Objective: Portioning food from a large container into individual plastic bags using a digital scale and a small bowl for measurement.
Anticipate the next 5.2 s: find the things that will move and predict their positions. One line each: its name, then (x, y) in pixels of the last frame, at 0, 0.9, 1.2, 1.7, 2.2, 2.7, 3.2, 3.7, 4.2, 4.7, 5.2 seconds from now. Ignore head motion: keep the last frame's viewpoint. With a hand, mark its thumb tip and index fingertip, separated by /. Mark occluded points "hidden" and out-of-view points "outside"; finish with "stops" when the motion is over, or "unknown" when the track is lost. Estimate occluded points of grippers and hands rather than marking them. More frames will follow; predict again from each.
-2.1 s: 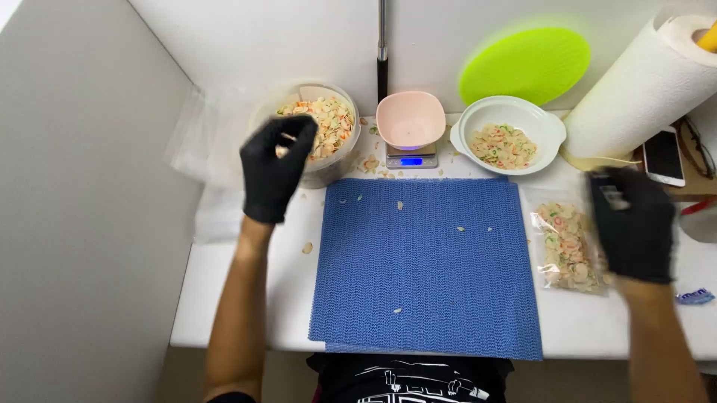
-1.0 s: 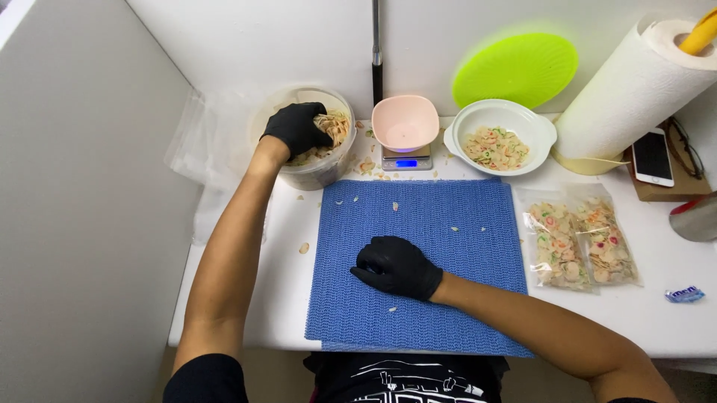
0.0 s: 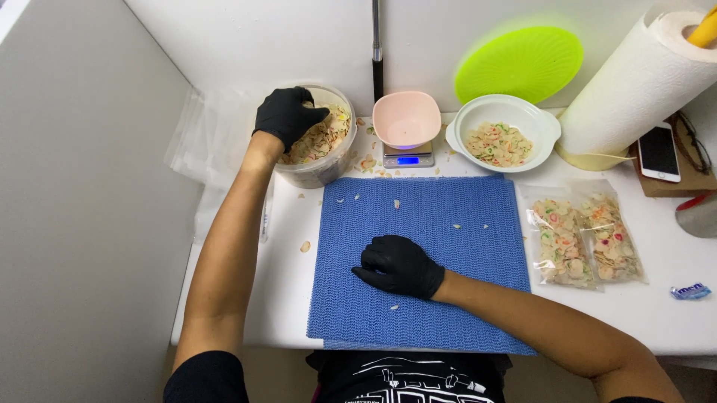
left hand: (325, 111)/(310, 109) (437, 114)/(432, 98) (406, 100)/(407, 88) (342, 149)/(322, 113) (328, 136)/(322, 113) (322, 118)/(311, 109) (318, 114)/(308, 103) (318, 123)/(308, 109) (329, 107)/(321, 96) (428, 105)/(424, 93) (391, 88)/(405, 74)

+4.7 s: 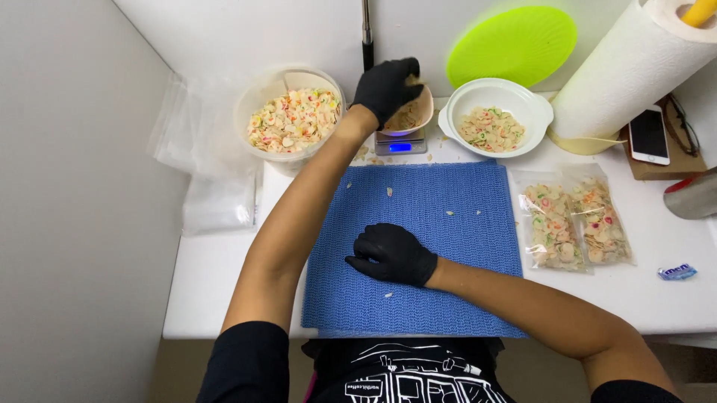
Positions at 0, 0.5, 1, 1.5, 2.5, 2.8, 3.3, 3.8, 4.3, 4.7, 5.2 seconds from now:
left hand: (419, 89)/(415, 77) (381, 72)/(396, 57) (312, 97)/(310, 87) (319, 131)/(314, 115) (311, 123)/(309, 112) (332, 124)/(316, 95) (329, 93)/(308, 89) (323, 81)/(301, 93) (406, 40)/(384, 60) (439, 52)/(411, 72) (442, 53)/(411, 72)

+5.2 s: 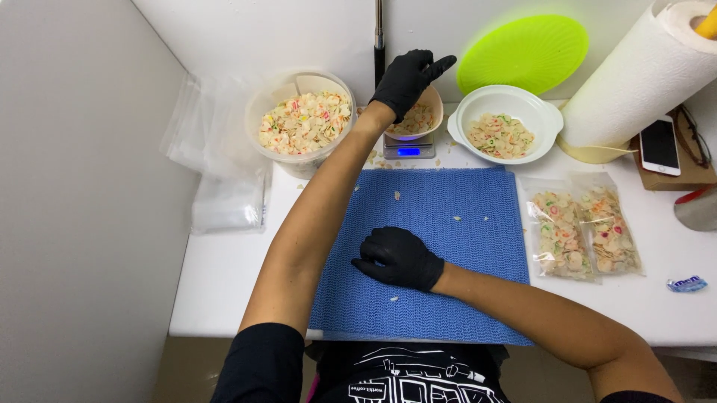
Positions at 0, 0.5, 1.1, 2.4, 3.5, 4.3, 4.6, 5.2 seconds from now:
left hand: (452, 60)/(420, 78) (389, 45)/(369, 65) (414, 121)/(413, 107) (411, 108)/(415, 98) (412, 97)/(419, 94) (416, 89)/(418, 86) (480, 97)/(483, 70) (426, 102)/(415, 89)

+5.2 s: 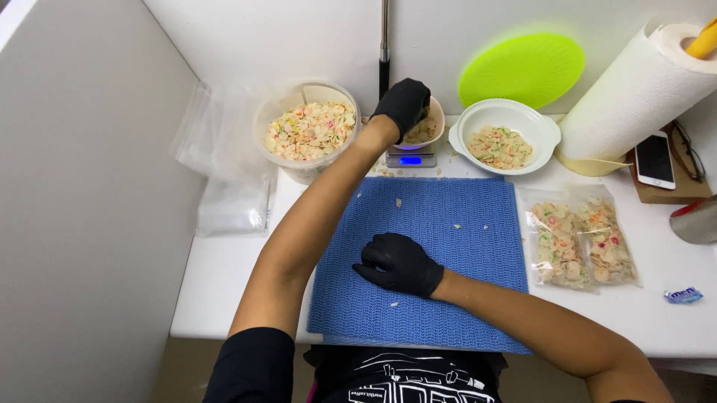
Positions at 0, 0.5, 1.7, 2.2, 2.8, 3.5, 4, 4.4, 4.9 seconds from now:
small pink bowl: (416, 123) (416, 123) (416, 123) (416, 123) (416, 123) (409, 118) (409, 135) (405, 182) (403, 185)
clear plastic zip bag: hidden hidden hidden hidden hidden (217, 124) (154, 53) (331, 104) (396, 160)
left hand: (428, 113)/(417, 100) (415, 101)/(416, 101) (380, 180)/(385, 168) (394, 175)/(390, 164) (401, 177)/(393, 168) (248, 106)/(252, 109) (108, 36)/(117, 46) (292, 77)/(296, 73) (389, 121)/(391, 111)
right hand: (354, 266)/(371, 267) (353, 269)/(369, 269) (354, 262)/(371, 263) (354, 264)/(372, 264) (399, 200)/(402, 200) (421, 148)/(417, 138) (427, 172)/(415, 165) (420, 217)/(410, 209) (421, 135)/(430, 105)

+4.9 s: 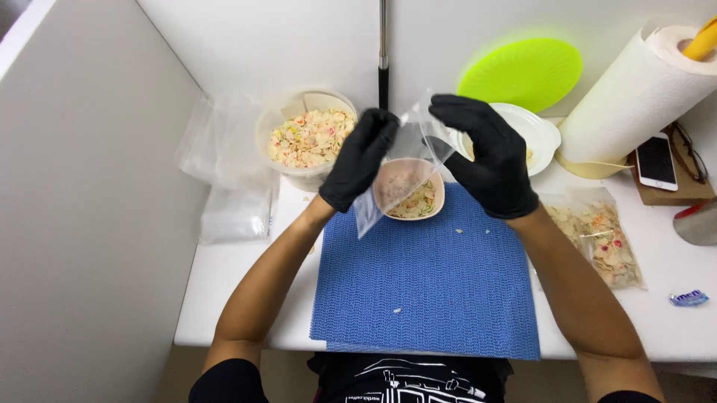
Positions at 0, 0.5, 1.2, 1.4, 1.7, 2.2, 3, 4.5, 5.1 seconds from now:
clear plastic zip bag: (399, 166) (398, 181) (370, 195) (368, 199) (374, 196) (377, 187) (387, 188) (382, 200) (379, 189)
left hand: (392, 127)/(393, 117) (410, 134)/(413, 137) (410, 157)/(427, 134) (408, 160)/(427, 147) (405, 139)/(424, 130) (400, 146)/(415, 119) (412, 167)/(428, 137) (386, 216)/(418, 163) (352, 223)/(389, 162)
right hand: (424, 141)/(433, 112) (416, 143)/(433, 109) (411, 163)/(415, 151) (406, 153)/(413, 141) (413, 147)/(418, 141) (416, 151)/(419, 146) (410, 150)/(426, 137) (430, 179)/(420, 177) (423, 176)/(416, 175)

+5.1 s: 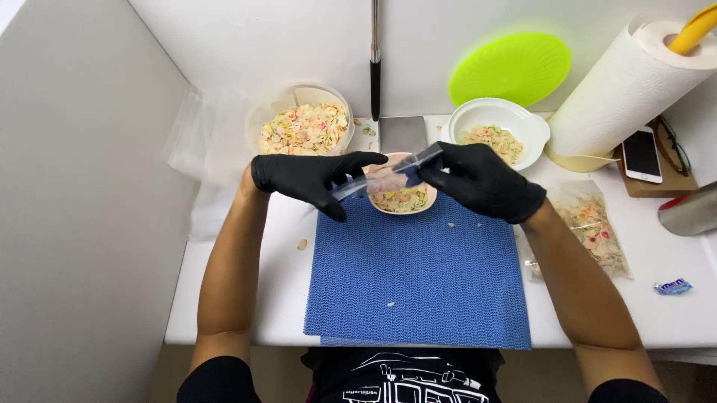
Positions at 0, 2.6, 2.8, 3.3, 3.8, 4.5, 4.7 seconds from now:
left hand: (346, 216)/(383, 155) (402, 207)/(411, 144) (404, 195)/(403, 127) (402, 212)/(390, 139) (398, 202)/(381, 142) stops
right hand: (417, 168)/(410, 167) (679, 115)/(645, 116) (613, 116)/(584, 118) (405, 189)/(407, 177) (410, 178)/(412, 175) (415, 167)/(416, 161) (401, 167)/(401, 159)

